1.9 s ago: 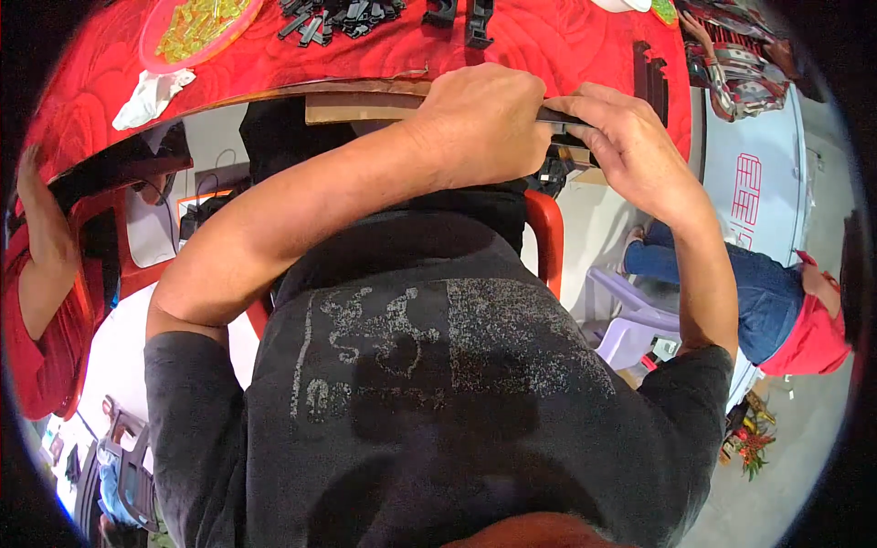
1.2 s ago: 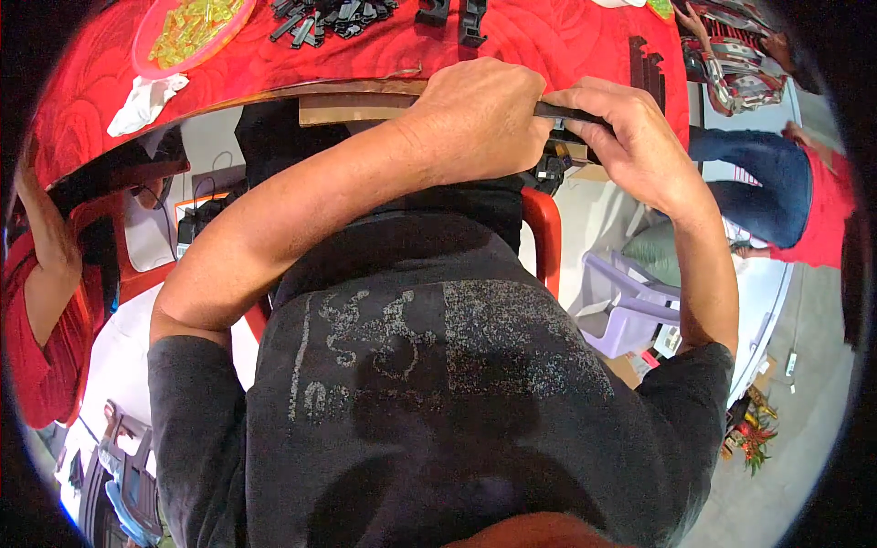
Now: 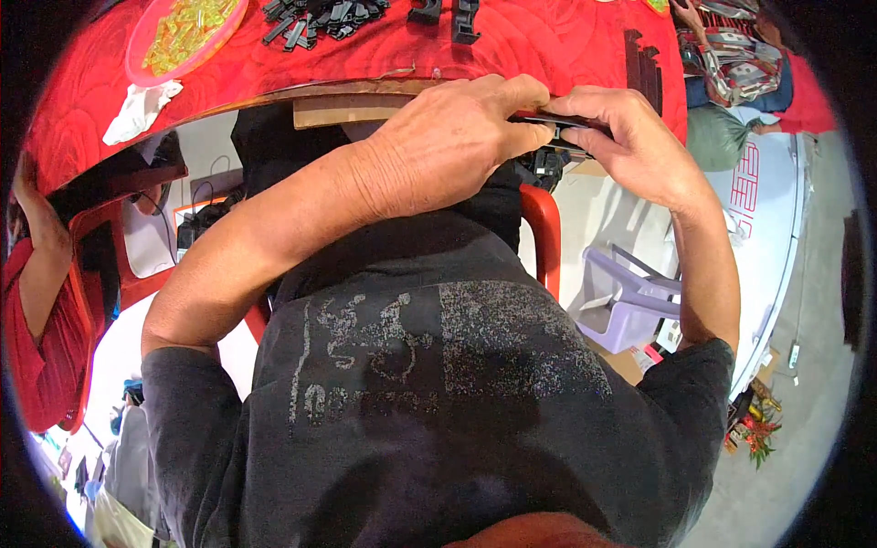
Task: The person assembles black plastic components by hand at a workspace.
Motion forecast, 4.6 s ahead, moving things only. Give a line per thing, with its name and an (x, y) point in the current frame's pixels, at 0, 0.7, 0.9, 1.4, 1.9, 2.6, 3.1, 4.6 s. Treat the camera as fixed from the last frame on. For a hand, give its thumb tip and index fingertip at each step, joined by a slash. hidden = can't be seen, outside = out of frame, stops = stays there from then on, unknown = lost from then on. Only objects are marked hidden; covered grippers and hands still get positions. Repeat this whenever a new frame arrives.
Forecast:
long black plastic bracket: (545, 121) (543, 136) (544, 124) (557, 97) (559, 102) (568, 109) (557, 103) (566, 98)
left hand: (512, 148)/(543, 132) (489, 171)/(535, 154) (492, 160)/(540, 138) (508, 140)/(545, 106) (513, 155)/(552, 117) (522, 170)/(564, 127) (521, 164)/(550, 119) (531, 151)/(567, 106)
right hand: (569, 135)/(546, 111) (564, 144)/(541, 123) (574, 122)/(548, 94) (613, 99)/(574, 87) (609, 95)/(573, 98) (607, 105)/(581, 97) (606, 89)/(572, 92) (608, 86)/(577, 87)

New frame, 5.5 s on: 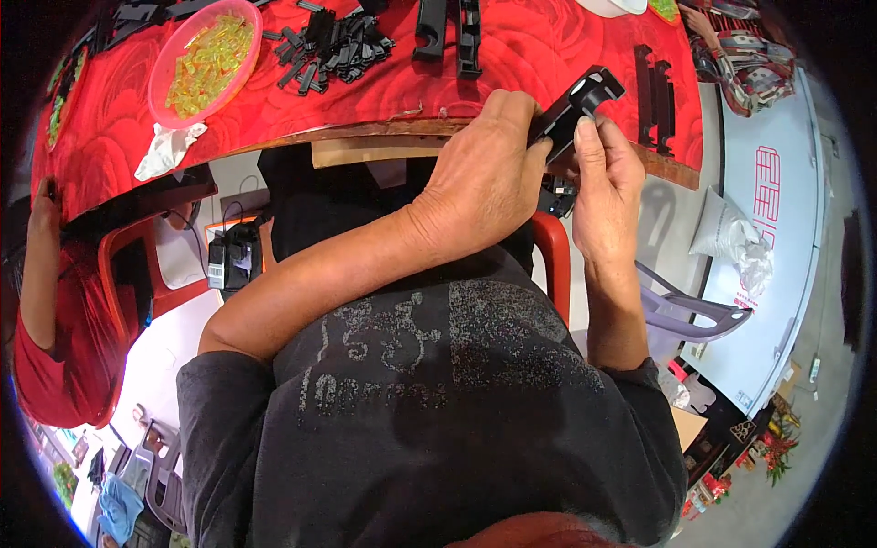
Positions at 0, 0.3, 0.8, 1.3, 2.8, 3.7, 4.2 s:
long black plastic bracket: (552, 132) (549, 130) (535, 133) (532, 135) (525, 153) (534, 162) (507, 172)
left hand: (541, 148)/(524, 128) (541, 143)/(518, 130) (524, 144)/(514, 125) (526, 155)/(514, 141) (513, 171)/(527, 130) (511, 228)/(535, 124) (534, 108)/(520, 76)
right hand: (584, 121)/(560, 132) (576, 119)/(557, 134) (553, 122)/(542, 144) (553, 122)/(539, 139) (547, 142)/(537, 157) (582, 104)/(556, 103) (522, 118)/(501, 117)

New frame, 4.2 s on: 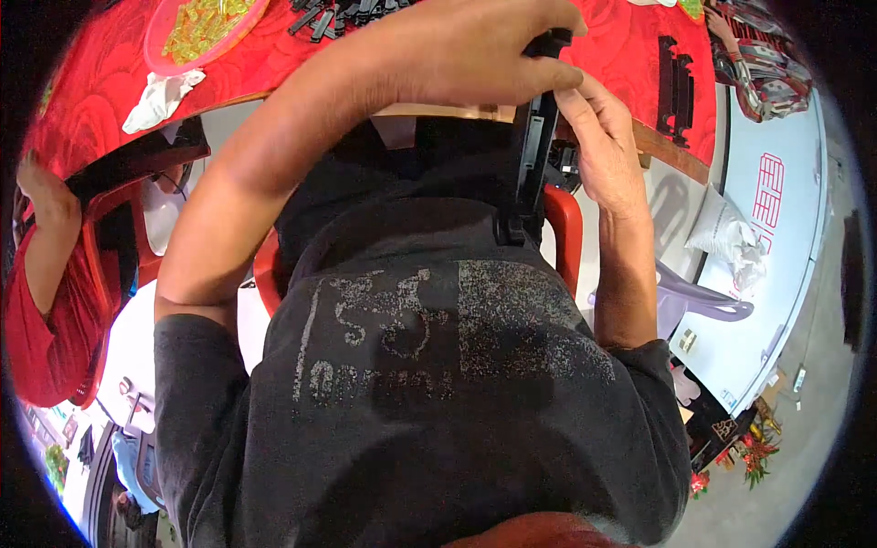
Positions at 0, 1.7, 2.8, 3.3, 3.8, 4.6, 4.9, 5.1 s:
long black plastic bracket: (536, 137) (575, 139) (579, 148) (576, 152) (572, 161) (568, 162) stops
left hand: (576, 73)/(559, 41) (542, 154)/(534, 140) (565, 162)/(540, 162) (562, 162)/(536, 172) (558, 168)/(535, 182) (534, 222)/(561, 176) (536, 222)/(563, 180) (526, 225)/(555, 183)
right hand: (556, 84)/(530, 81) (630, 119)/(632, 80) (616, 129)/(624, 94) (609, 134)/(618, 105) (606, 148)/(622, 116) (611, 140)/(615, 102) (607, 138)/(611, 102) (605, 137)/(608, 101)

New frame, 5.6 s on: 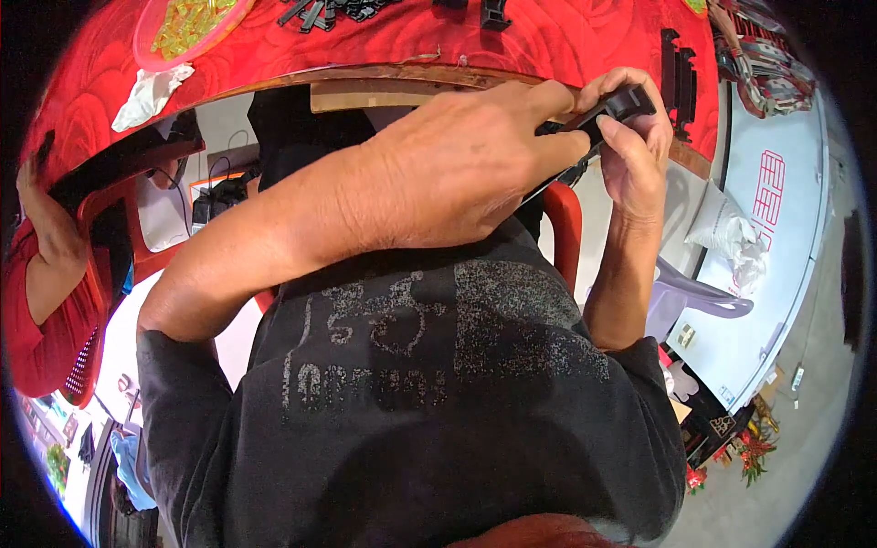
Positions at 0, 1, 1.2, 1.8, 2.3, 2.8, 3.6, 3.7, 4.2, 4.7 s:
long black plastic bracket: (575, 140) (573, 133) (573, 130) (535, 106) (547, 98) (554, 102) (567, 103) (572, 106) (582, 103) (586, 95)
left hand: (520, 173)/(577, 143) (512, 172)/(547, 149) (517, 172)/(550, 150) (496, 139)/(530, 99) (523, 138)/(538, 109) (530, 130)/(545, 95) (546, 134)/(581, 76) (549, 140)/(583, 68) (556, 142)/(590, 80) (560, 126)/(586, 93)
right hand: (603, 120)/(604, 82) (590, 115)/(592, 78) (587, 111)/(590, 59) (525, 128)/(519, 94) (540, 131)/(539, 95) (552, 118)/(549, 89) (568, 117)/(567, 89) (569, 117)/(569, 88) (581, 116)/(580, 84) (587, 118)/(585, 87)

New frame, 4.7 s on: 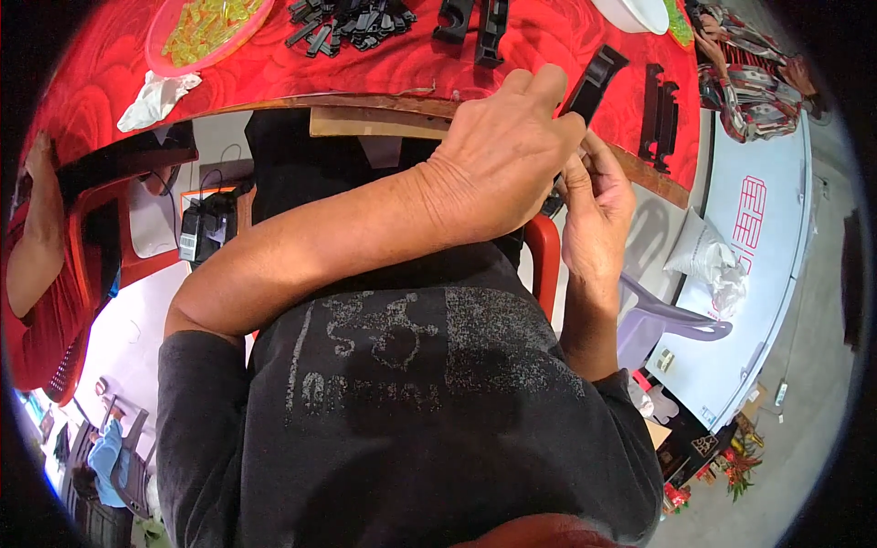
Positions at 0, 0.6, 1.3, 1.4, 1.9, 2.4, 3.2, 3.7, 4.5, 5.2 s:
long black plastic bracket: (567, 132) (573, 141) (583, 133) (584, 134) (581, 132) (559, 140) (553, 178) (539, 218) (545, 240) (572, 206)
left hand: (541, 161)/(567, 130) (546, 147)/(573, 97) (556, 160)/(576, 142) (559, 165)/(579, 143) (562, 156)/(580, 139) (552, 157)/(565, 144) (555, 118)/(532, 114) (543, 164)/(537, 153) (560, 175)/(564, 153) (563, 175)/(597, 147)
right hand: (567, 153)/(567, 123) (579, 148)/(575, 120) (590, 141)/(578, 122) (590, 141)/(578, 120) (587, 139)/(583, 117) (574, 140)/(563, 119) (577, 179)/(552, 145) (541, 232)/(539, 170) (548, 220)/(565, 173) (562, 205)/(572, 170)

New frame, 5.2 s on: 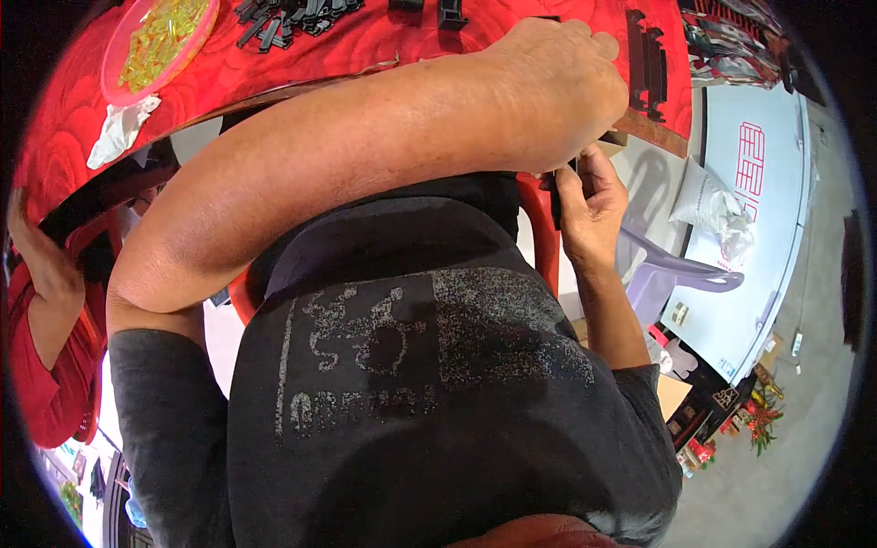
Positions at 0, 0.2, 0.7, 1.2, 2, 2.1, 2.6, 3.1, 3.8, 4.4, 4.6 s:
long black plastic bracket: (565, 164) (566, 159) (576, 149) (583, 126) (584, 132) (587, 134) (592, 130) (595, 140) (591, 131) (612, 139) (615, 133)
left hand: (550, 132)/(583, 98) (563, 128)/(585, 99) (568, 115)/(566, 98) (570, 100)/(575, 75) (577, 90)/(580, 71) (578, 100)/(573, 79) (582, 97)/(589, 85) (574, 116)/(592, 101) (580, 95)/(588, 87) (593, 109)/(605, 99) (594, 101)/(603, 87)
right hand: (554, 164)/(559, 126) (557, 158)/(562, 123) (559, 150)/(565, 122) (569, 135)/(580, 105) (576, 142)/(585, 107) (576, 140)/(587, 105) (582, 136)/(592, 104) (588, 134)/(594, 103) (584, 132)/(592, 102) (593, 123)/(608, 99) (596, 115)/(610, 95)

